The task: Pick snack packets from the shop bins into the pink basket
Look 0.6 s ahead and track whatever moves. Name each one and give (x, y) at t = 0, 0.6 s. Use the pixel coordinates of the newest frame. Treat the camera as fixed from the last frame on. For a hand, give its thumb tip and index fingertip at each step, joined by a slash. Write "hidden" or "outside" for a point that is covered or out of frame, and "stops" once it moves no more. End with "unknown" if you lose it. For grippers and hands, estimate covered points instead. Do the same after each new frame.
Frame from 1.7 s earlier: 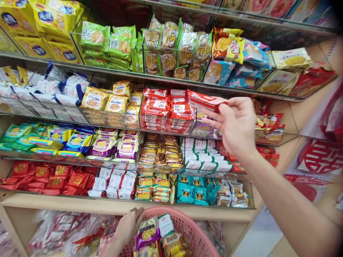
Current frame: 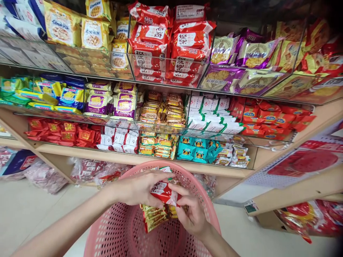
red and white snack packet: (163, 193) (132, 246)
left hand: (163, 205)/(178, 174) (124, 253)/(142, 233)
right hand: (178, 207)/(177, 205) (181, 205)/(181, 192)

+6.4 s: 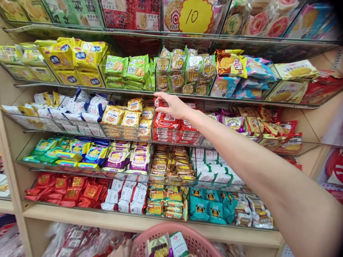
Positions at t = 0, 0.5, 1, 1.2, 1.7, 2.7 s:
red and white snack packet: (160, 104) (164, 102) (165, 128) (165, 180) outside outside
right hand: (156, 111)/(151, 96) (159, 111)/(153, 92) (167, 140)/(156, 123) (167, 184)/(150, 175) outside outside

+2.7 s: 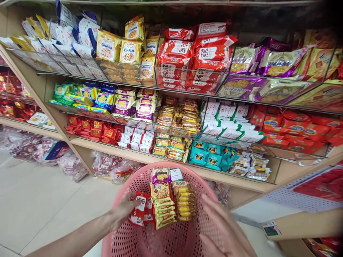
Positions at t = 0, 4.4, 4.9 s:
red and white snack packet: (180, 34) (181, 21) (166, 56)
left hand: (147, 201)/(145, 197) (179, 16)/(177, 10) (153, 62)/(149, 70)

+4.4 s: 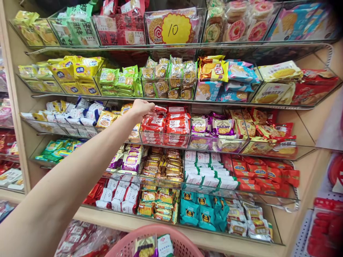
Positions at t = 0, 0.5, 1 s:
red and white snack packet: (158, 110) (146, 134) (120, 219)
left hand: (157, 109)/(155, 108) (136, 141)/(134, 145) (98, 252)/outside

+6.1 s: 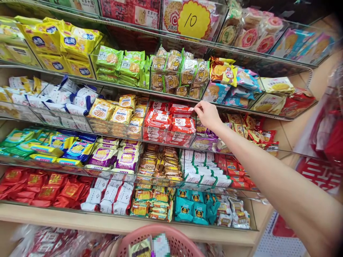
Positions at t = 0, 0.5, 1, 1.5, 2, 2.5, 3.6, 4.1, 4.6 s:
red and white snack packet: (182, 109) (183, 111) (187, 115) outside outside outside outside outside outside
right hand: (196, 108)/(195, 111) (198, 106)/(196, 108) (203, 108)/(203, 111) (149, 253)/outside outside outside outside outside outside

